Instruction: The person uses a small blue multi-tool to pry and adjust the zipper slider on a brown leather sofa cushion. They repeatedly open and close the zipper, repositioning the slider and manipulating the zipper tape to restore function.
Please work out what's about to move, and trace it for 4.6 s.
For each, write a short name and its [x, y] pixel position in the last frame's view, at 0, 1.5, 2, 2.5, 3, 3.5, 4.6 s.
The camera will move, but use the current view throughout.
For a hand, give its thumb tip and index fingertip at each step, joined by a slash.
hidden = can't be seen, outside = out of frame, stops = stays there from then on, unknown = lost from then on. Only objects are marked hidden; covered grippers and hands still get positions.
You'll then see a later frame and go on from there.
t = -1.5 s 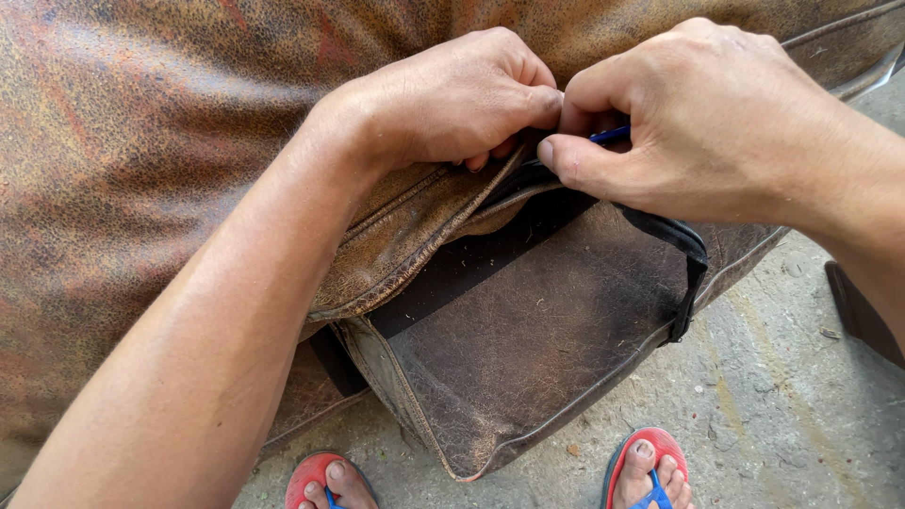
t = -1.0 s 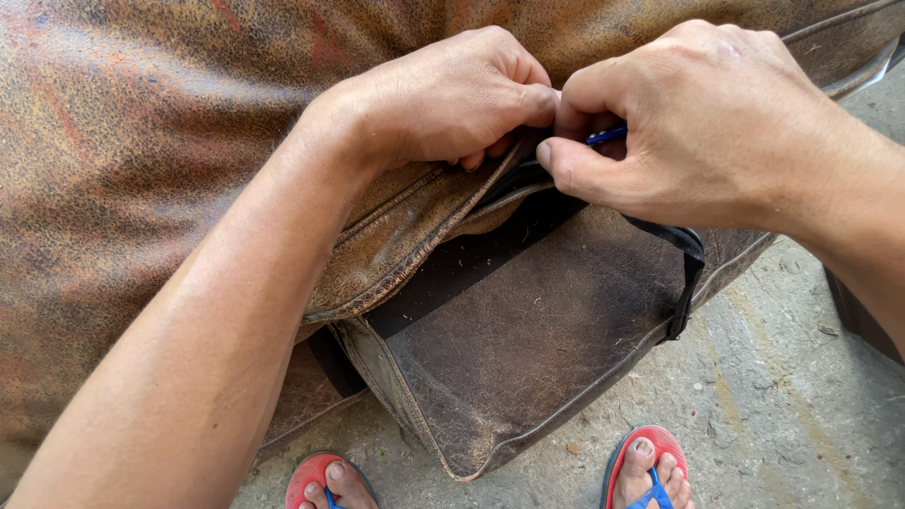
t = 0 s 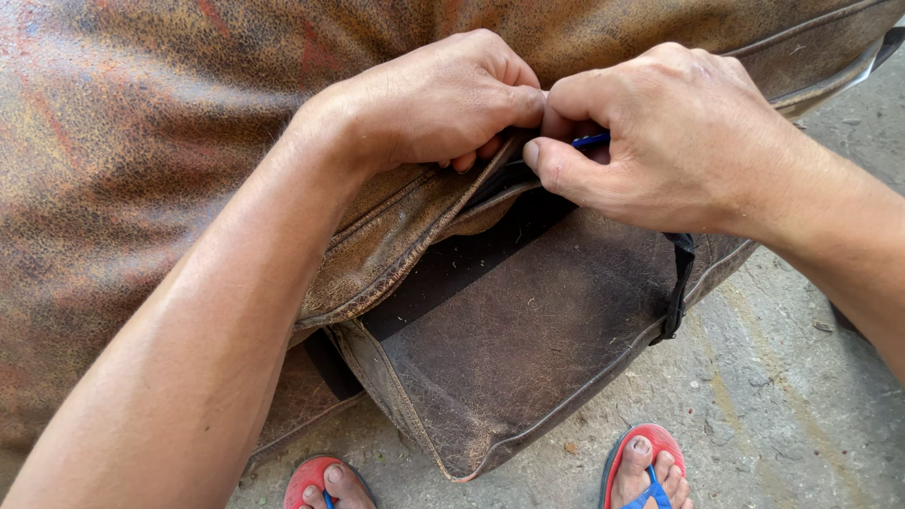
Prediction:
blue thread snips: [587, 141] [762, 70] [639, 170] [647, 276] [644, 250] [574, 279] [541, 261]
black zipper strip: [682, 257] [719, 92] [653, 76] [644, 129] [525, 295] [509, 280] [507, 278]
worn tan-brown leather cushion: [240, 120] [292, 123] [297, 121] [346, 135] stops
left hand: [547, 104]/[527, 157] [585, 186]/[588, 125] [592, 135]/[582, 121] [601, 202]/[559, 192] [526, 452]/[486, 426] [471, 326]/[441, 314] [462, 336]/[438, 332]
right hand: [541, 156]/[563, 134] [676, 109]/[703, 75] [627, 187]/[624, 145] [687, 286]/[675, 281] [640, 268]/[610, 253] [556, 277]/[540, 263] [544, 266]/[545, 301]

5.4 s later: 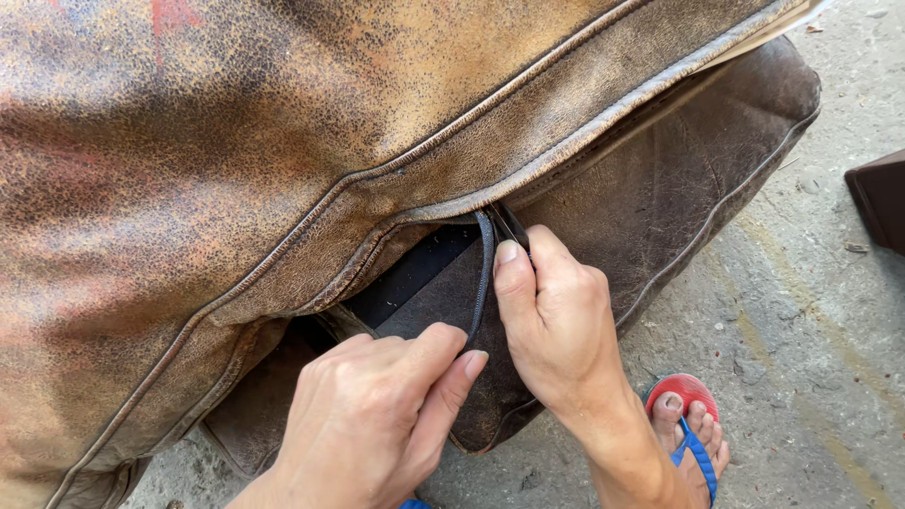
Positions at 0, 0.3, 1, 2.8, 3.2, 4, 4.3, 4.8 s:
blue thread snips: [512, 235] [516, 234] [507, 239] outside outside outside outside outside
black zipper strip: [481, 294] [448, 285] [441, 289] hidden hidden outside outside outside
worn tan-brown leather cushion: [254, 141] [254, 141] [254, 141] hidden hidden outside outside outside
left hand: [472, 365]/[440, 377] [424, 346]/[405, 345] [422, 353]/[386, 362] unknown
right hand: [508, 246]/[516, 274] [517, 242]/[518, 280] [502, 250]/[499, 273] outside outside outside outside outside

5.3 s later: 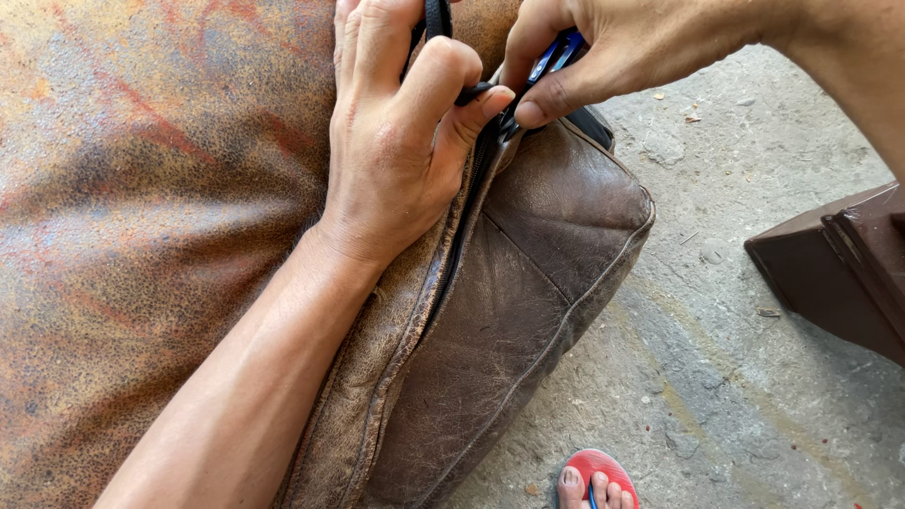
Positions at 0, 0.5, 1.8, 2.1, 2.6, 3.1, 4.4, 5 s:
blue thread snips: [554, 59] [542, 75] [463, 125] [459, 144] [446, 163] [436, 180] [313, 255] [262, 224]
black zipper strip: [438, 21] [437, 16] [358, 66] [337, 77] [288, 88] [228, 75] [382, 360] [384, 387]
worn tan-brown leather cushion: [205, 205] [195, 202] [73, 247] [65, 255] [46, 279] [48, 274] [197, 257] [167, 267]
left hand: [507, 92]/[458, 84] [503, 106]/[462, 92] [402, 195]/[360, 170] [385, 210]/[344, 183] [366, 220]/[301, 200] [333, 198]/[270, 189] [211, 404]/[271, 402] [309, 468]/[326, 466]
right hand: [528, 133]/[514, 97] [506, 143]/[502, 110] [440, 189]/[433, 156] [433, 195]/[435, 156] [419, 213]/[432, 174] [413, 226]/[421, 170] [298, 306]/[308, 228] [259, 236]/[276, 207]

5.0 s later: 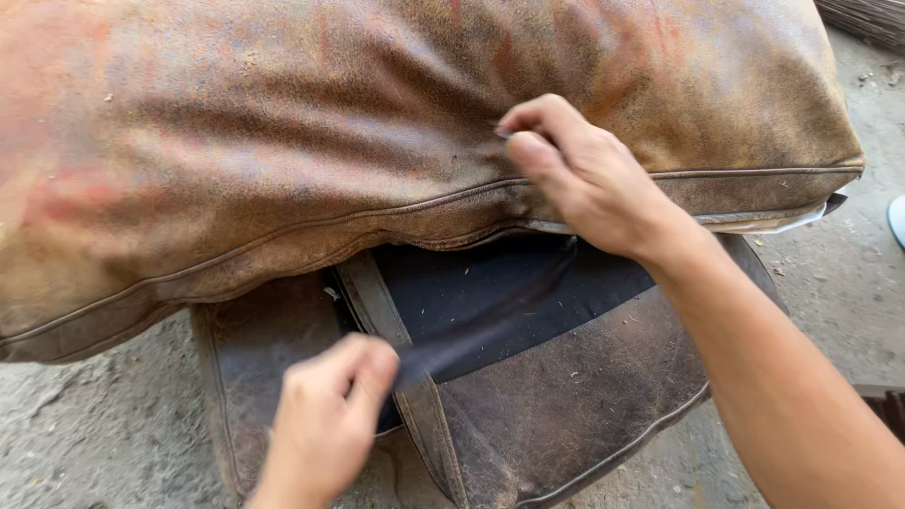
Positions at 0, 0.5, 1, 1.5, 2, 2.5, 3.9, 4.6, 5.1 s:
blue thread snips: [508, 134] [594, 241] [589, 333] [625, 123] [592, 187] [609, 178] [554, 206] [575, 240] [594, 241]
black zipper strip: [481, 328] [652, 384] [551, 379] [535, 386] [544, 390] [541, 388] [545, 386] [494, 383] [498, 332]
worn tan-brown leather cushion: [396, 120] [366, 139] [366, 139] [366, 139] [376, 146] [392, 142] stops
left hand: [389, 357]/[388, 365] [651, 484]/[619, 485] [562, 207]/[565, 213] [542, 233]/[538, 220] [545, 232]/[538, 214] [542, 237]/[529, 205] [542, 236]/[527, 201] [508, 221]/[502, 222] [568, 188]/[575, 166]
right hand: [516, 142]/[514, 129] [562, 239]/[579, 212] [552, 293]/[550, 279] [579, 126]/[568, 142] [559, 190]/[564, 174] [574, 199]/[581, 175] [569, 203]/[582, 219] [549, 242]/[573, 215] [559, 236]/[572, 219]

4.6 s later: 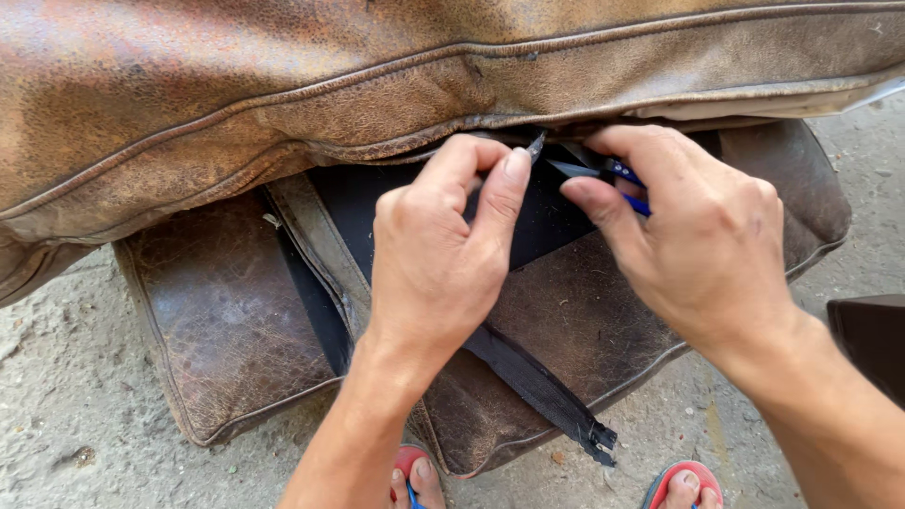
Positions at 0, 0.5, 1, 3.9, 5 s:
blue thread snips: [608, 177] [632, 177] hidden hidden outside
black zipper strip: [512, 365] [514, 311] [696, 242] [843, 238] [751, 334]
worn tan-brown leather cushion: [361, 64] [361, 64] [301, 77] hidden [811, 40]
left hand: [519, 158]/[512, 161] [612, 96]/[618, 62] [539, 165]/[556, 96] unknown
right hand: [575, 183]/[604, 144] [585, 173]/[602, 150] [629, 185]/[640, 181] [751, 276]/[769, 298] outside

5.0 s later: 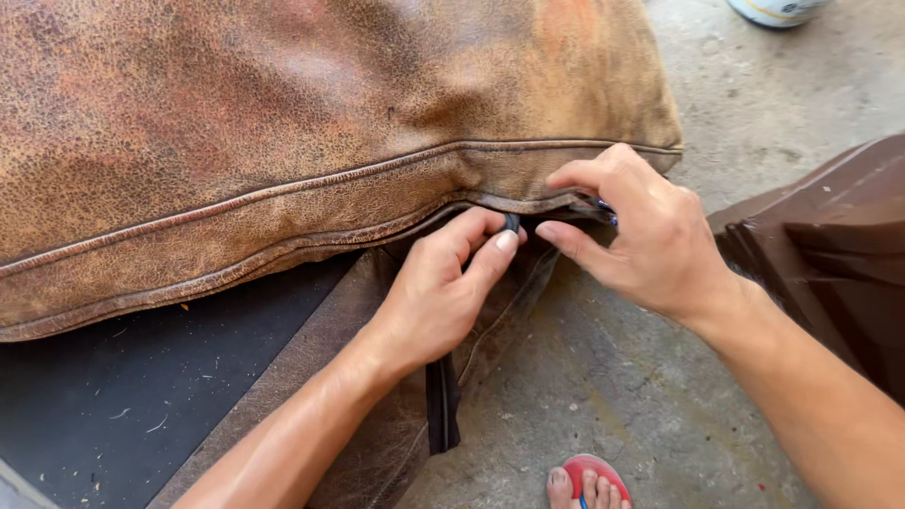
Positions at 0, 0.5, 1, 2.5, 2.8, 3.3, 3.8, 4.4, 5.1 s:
blue thread snips: [604, 209] [559, 169] [535, 150] [480, 164] [479, 165] [522, 154] [566, 190] [588, 175] [537, 190]
black zipper strip: [441, 389] [451, 385] [434, 374] [405, 374] [404, 372] [405, 365] [469, 252] [526, 245] [522, 242]
worn tan-brown leather cushion: [311, 120] [336, 124] [312, 140] [212, 222] [211, 221] [211, 218] [304, 201] [335, 198] [315, 206]
left hand: [513, 238]/[523, 235] [504, 228]/[501, 225] [487, 179]/[486, 162] [458, 165]/[454, 152] [454, 163]/[449, 149] [453, 166]/[449, 153] [485, 253]/[468, 245] [543, 278]/[507, 218] [541, 275]/[512, 209]
right hand: [535, 228]/[550, 181] [521, 184]/[525, 174] [499, 174]/[501, 164] [534, 171]/[558, 183] [533, 181]/[559, 190] [531, 175]/[557, 182] [536, 216]/[549, 176] [550, 193]/[562, 184] [559, 187]/[551, 214]

